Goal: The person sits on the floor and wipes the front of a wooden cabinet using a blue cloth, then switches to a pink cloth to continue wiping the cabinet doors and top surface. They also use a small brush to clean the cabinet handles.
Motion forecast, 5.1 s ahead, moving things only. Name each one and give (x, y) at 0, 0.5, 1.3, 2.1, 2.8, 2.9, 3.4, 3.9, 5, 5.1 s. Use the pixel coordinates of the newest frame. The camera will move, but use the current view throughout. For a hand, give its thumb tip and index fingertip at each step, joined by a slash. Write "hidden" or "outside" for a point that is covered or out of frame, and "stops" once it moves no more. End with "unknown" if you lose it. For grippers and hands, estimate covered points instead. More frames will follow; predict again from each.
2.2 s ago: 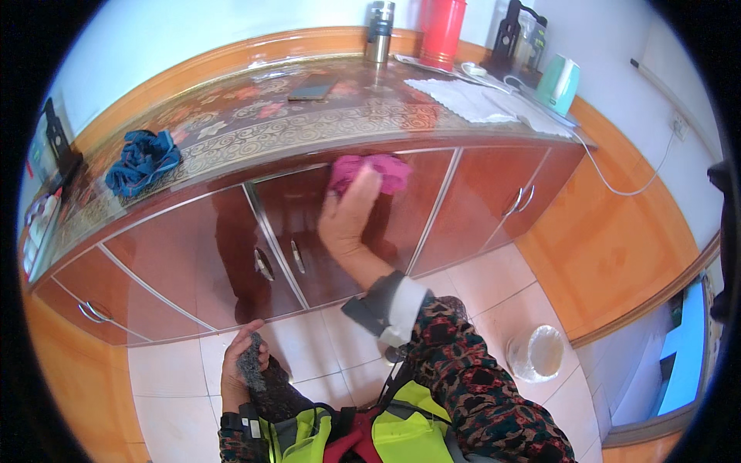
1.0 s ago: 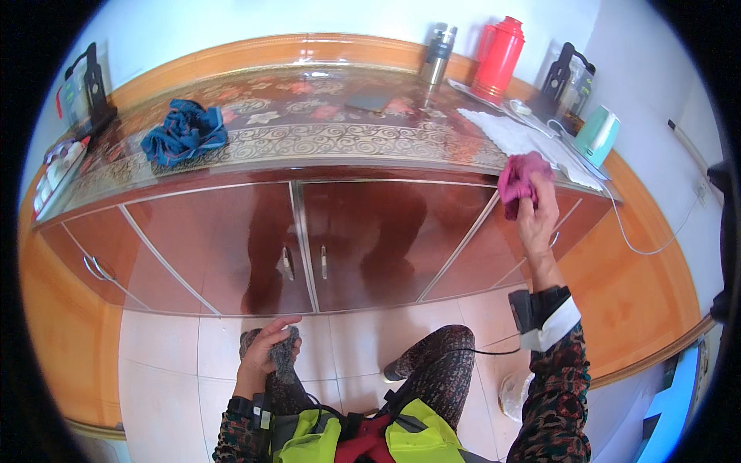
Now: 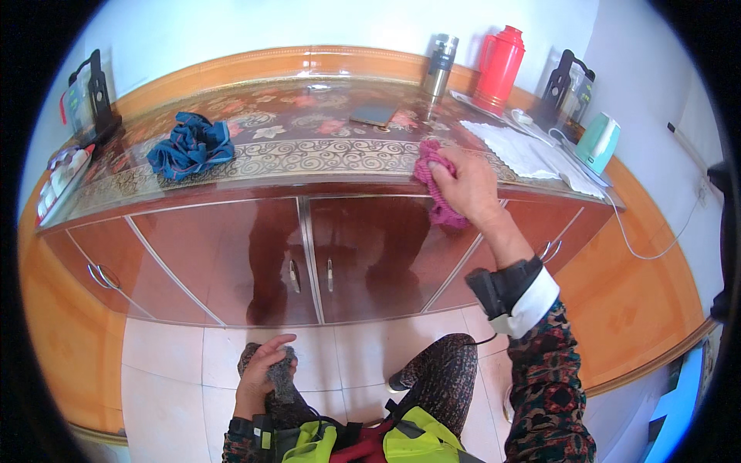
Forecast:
pink cloth: (437, 183) (427, 186) (451, 187) (425, 145) (318, 152) (371, 169) (311, 149) (449, 154) (442, 150) (443, 150)
gray steel wool scrubber: (281, 370) (286, 371) (289, 365) (257, 292) (253, 238) (254, 238) (255, 241) (258, 244) (267, 254) (268, 253)
left hand: (283, 352)/(291, 337) (288, 351)/(297, 336) (291, 347)/(302, 332) (264, 243)/(268, 205) (272, 188)/(285, 161) (271, 188)/(285, 160) (273, 190)/(286, 160) (274, 193)/(285, 159) (272, 206)/(282, 164) (272, 205)/(282, 163)
right hand: (424, 163)/(428, 156) (421, 164)/(417, 151) (430, 171)/(431, 158) (424, 153)/(429, 137) (335, 173)/(331, 164) (380, 159)/(374, 154) (312, 188)/(305, 174) (451, 188)/(442, 171) (453, 183)/(442, 162) (455, 183)/(444, 161)

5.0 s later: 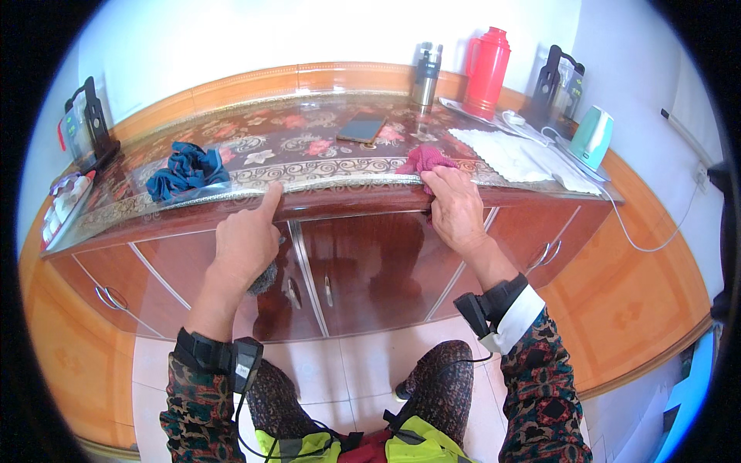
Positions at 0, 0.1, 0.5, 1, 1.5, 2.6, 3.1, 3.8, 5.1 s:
pink cloth: (427, 163) (428, 163) (424, 203) (417, 204) (410, 196) (428, 217) (430, 219) (436, 217) (396, 218)
right hand: (440, 195)/(427, 176) (442, 195)/(429, 175) (409, 175)/(409, 159) (383, 170)/(386, 163) (397, 176)/(400, 158) (395, 182)/(385, 180) (388, 187)/(379, 183) (400, 181)/(395, 181) (355, 175)/(345, 177)

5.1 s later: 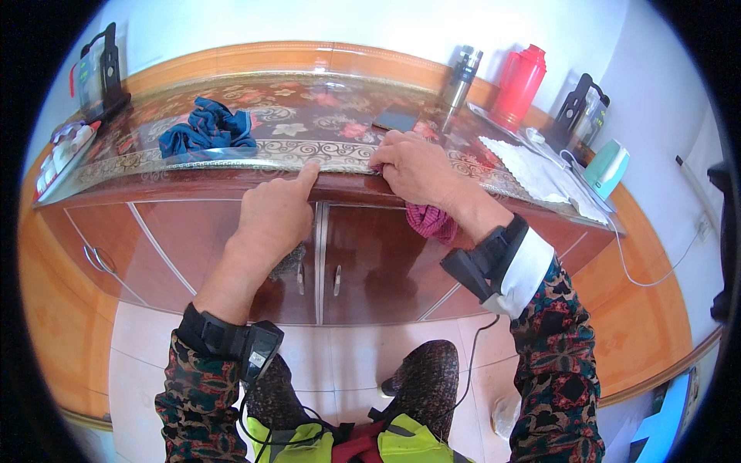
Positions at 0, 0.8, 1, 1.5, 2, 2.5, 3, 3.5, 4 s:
pink cloth: (428, 216) (458, 213) (456, 211) (456, 212) (452, 214) (450, 215) (474, 215) (499, 168) (446, 204)
gray steel wool scrubber: (288, 262) (289, 264) (291, 264) (291, 264) (294, 261) (293, 260) (291, 258) (330, 250) (341, 251)
left hand: (297, 205)/(311, 165) (298, 207)/(310, 164) (300, 208)/(311, 163) (299, 207)/(311, 165) (301, 206)/(312, 165) (299, 207)/(310, 164) (299, 206)/(307, 161) (336, 202)/(344, 165) (339, 221)/(345, 191)
right hand: (395, 166)/(382, 166) (425, 174)/(424, 164) (415, 175)/(414, 167) (418, 175)/(416, 166) (421, 178)/(423, 172) (417, 176)/(421, 172) (482, 161)/(488, 159) (516, 88)/(521, 93) (427, 170)/(422, 165)

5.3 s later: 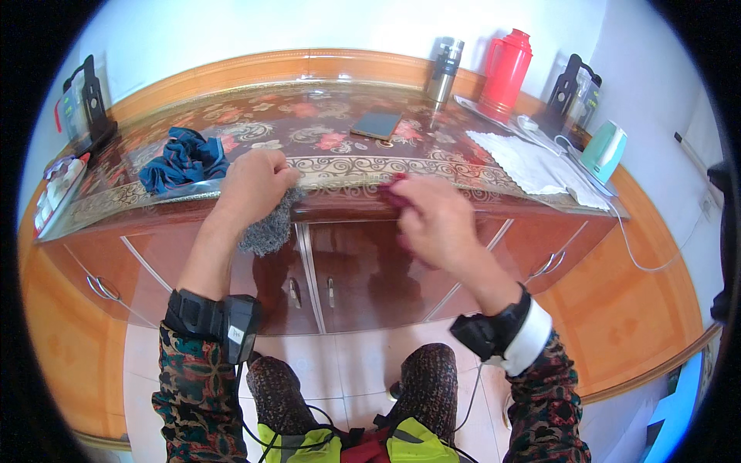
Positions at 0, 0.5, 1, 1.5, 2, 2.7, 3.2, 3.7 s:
pink cloth: (401, 208) (437, 204) (340, 182) (462, 218) (445, 204) stops
gray steel wool scrubber: (267, 223) (272, 213) (267, 208) (278, 206) (291, 206) (288, 210) (285, 213) (284, 215)
left hand: (292, 171)/(280, 178) (291, 163)/(274, 167) (287, 166)/(276, 171) (288, 165)/(280, 168) (289, 165)/(286, 164) stops
right hand: (406, 209)/(394, 189) (442, 201)/(429, 188) (337, 220)/(330, 215) (427, 176)/(421, 150) (407, 181)/(416, 173) stops

